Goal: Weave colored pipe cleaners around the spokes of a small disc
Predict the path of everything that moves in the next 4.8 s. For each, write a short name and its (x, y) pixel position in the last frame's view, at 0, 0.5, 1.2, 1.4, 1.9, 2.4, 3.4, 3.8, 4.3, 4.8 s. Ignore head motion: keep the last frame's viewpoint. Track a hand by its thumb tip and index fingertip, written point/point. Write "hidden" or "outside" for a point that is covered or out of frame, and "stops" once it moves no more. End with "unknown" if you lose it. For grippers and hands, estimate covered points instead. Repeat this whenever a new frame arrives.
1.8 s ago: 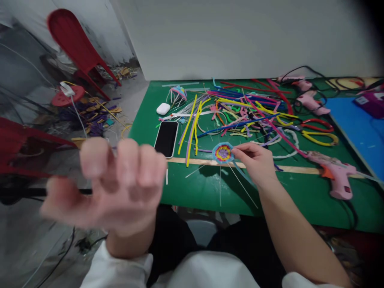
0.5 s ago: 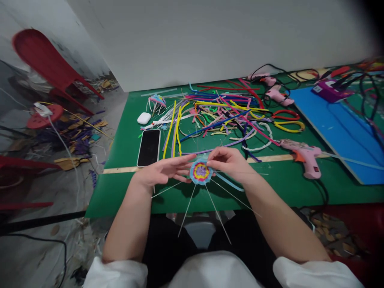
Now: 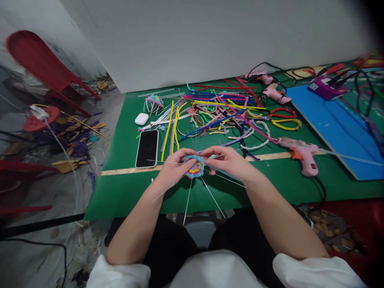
woven disc with white spokes: (194, 166) (192, 165) (193, 166) (191, 164) (194, 168) (201, 178) (193, 168) (191, 164) (189, 163) (196, 166)
light blue pipe cleaner: (225, 173) (208, 166) (208, 167) (208, 167) (208, 168) (215, 170) hidden hidden hidden hidden
left hand: (198, 161)/(197, 155) (195, 159)/(194, 155) (200, 160)/(196, 157) (197, 158)/(194, 156) (197, 164)/(199, 160) (207, 176)/(211, 175) (198, 160)/(196, 159) (194, 157)/(193, 156) (193, 155)/(191, 154) (173, 196)/(189, 158)
right hand: (204, 162)/(198, 157) (202, 162)/(201, 162) (202, 161)/(202, 165) (202, 161)/(199, 163) (217, 171)/(214, 173) (217, 165)/(219, 168) (202, 163)/(201, 163) (200, 161)/(196, 157) (198, 162)/(198, 159) (203, 160)/(202, 157)

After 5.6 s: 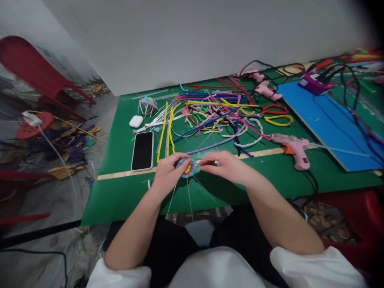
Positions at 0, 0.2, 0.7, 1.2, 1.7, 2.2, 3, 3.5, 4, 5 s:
woven disc with white spokes: (187, 168) (183, 165) (185, 165) (194, 182) (187, 172) (187, 169) (186, 168) (185, 168) (182, 164) (189, 173)
light blue pipe cleaner: (200, 166) (199, 163) (194, 168) (209, 176) (200, 162) (209, 184) (202, 183) (220, 185) (212, 184) hidden
left hand: (190, 160)/(190, 158) (187, 158)/(187, 156) (186, 157)/(187, 156) (200, 176)/(204, 176) (192, 164)/(191, 162) (190, 160)/(189, 157) (189, 160)/(187, 157) (189, 158)/(185, 155) (185, 155)/(182, 152) (187, 162)/(188, 162)
right hand: (202, 168)/(198, 167) (205, 166)/(201, 166) (199, 167)/(200, 173) (216, 170)/(217, 173) (203, 164)/(199, 159) (196, 161)/(193, 164) (195, 164)/(192, 165) (196, 161)/(191, 161) (192, 166)/(186, 157) (188, 167)/(185, 166)

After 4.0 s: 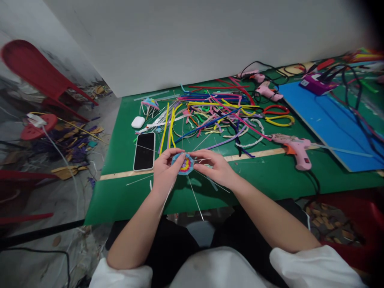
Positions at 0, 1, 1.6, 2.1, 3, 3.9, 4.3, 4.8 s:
woven disc with white spokes: (184, 164) (191, 173) (192, 173) (192, 177) (195, 178) (197, 164) (193, 167) (191, 166)
light blue pipe cleaner: (213, 184) hidden hidden (223, 188) hidden hidden (233, 181) (233, 179)
left hand: (187, 156)/(184, 152) (189, 162)/(189, 162) (187, 166)/(190, 164) (187, 169)/(187, 167) (183, 164)/(182, 163) (195, 162)/(195, 154) (197, 162)/(194, 158) (194, 160)/(191, 158)
right hand: (194, 166)/(188, 157) (189, 167)/(187, 166) (191, 167)/(187, 167) (190, 170)/(185, 170) (192, 173)/(189, 175) (200, 160)/(196, 153) (199, 162)/(195, 156) (201, 161)/(198, 162)

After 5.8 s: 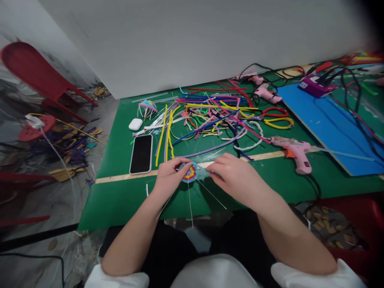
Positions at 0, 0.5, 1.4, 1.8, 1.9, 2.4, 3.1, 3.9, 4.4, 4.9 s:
woven disc with white spokes: (189, 172) (188, 170) (195, 196) (186, 181) (186, 179) (186, 174) (184, 170) (188, 173) (189, 167) (188, 167)
light blue pipe cleaner: (204, 171) (199, 173) (207, 186) (201, 169) (201, 166) (200, 167) hidden hidden hidden hidden
left hand: (192, 165)/(191, 163) (190, 162)/(189, 162) (203, 190)/(205, 191) (191, 172)/(190, 170) (190, 170)/(189, 168) (189, 166)/(188, 163) (184, 162)/(183, 159) (182, 185)/(190, 158) (150, 157)/(146, 143) (139, 154)/(137, 144)
right hand: (211, 173)/(208, 174) (204, 175)/(207, 181) (212, 176)/(211, 181) (205, 163)/(206, 168) (207, 161)/(206, 167) (196, 171)/(192, 166) (193, 167)/(188, 163) (194, 167)/(194, 165) (195, 162)/(194, 159) (193, 161)/(194, 160)

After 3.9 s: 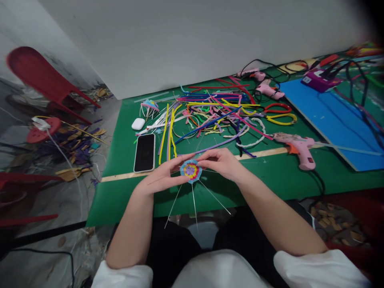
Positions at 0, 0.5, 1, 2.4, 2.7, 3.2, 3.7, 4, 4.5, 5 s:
woven disc with white spokes: (191, 170) (191, 165) (191, 164) (190, 164) (191, 164) (191, 162) (186, 171) stops
left hand: (185, 181)/(193, 156) (153, 156)/(149, 142) (143, 152)/(141, 143) (152, 155)/(145, 146) (152, 155)/(144, 145) (155, 157)/(156, 144) (191, 162)/(193, 160) (191, 162)/(192, 162) stops

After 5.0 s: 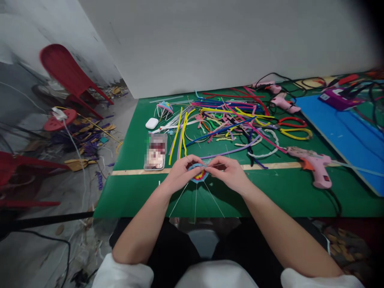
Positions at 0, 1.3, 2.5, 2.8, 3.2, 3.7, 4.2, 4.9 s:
woven disc with white spokes: (198, 173) (198, 171) (202, 184) (204, 189) (197, 178) (198, 174) (199, 172) (197, 168)
light blue pipe cleaner: hidden (210, 164) (215, 175) (217, 179) (211, 164) (218, 169) (210, 165) hidden
left hand: (204, 168)/(204, 166) (202, 166)/(204, 163) (207, 180)/(211, 181) (211, 186)/(215, 186) (206, 174)/(205, 172) (206, 170)/(204, 166) (206, 166)/(203, 162) (204, 162)/(202, 159)
right hand: (206, 169)/(208, 170) (216, 168)/(214, 169) (221, 173)/(222, 175) (223, 171)/(223, 176) (218, 164)/(216, 165) (209, 169)/(206, 166) (209, 165)/(206, 165) (209, 165)/(205, 161)

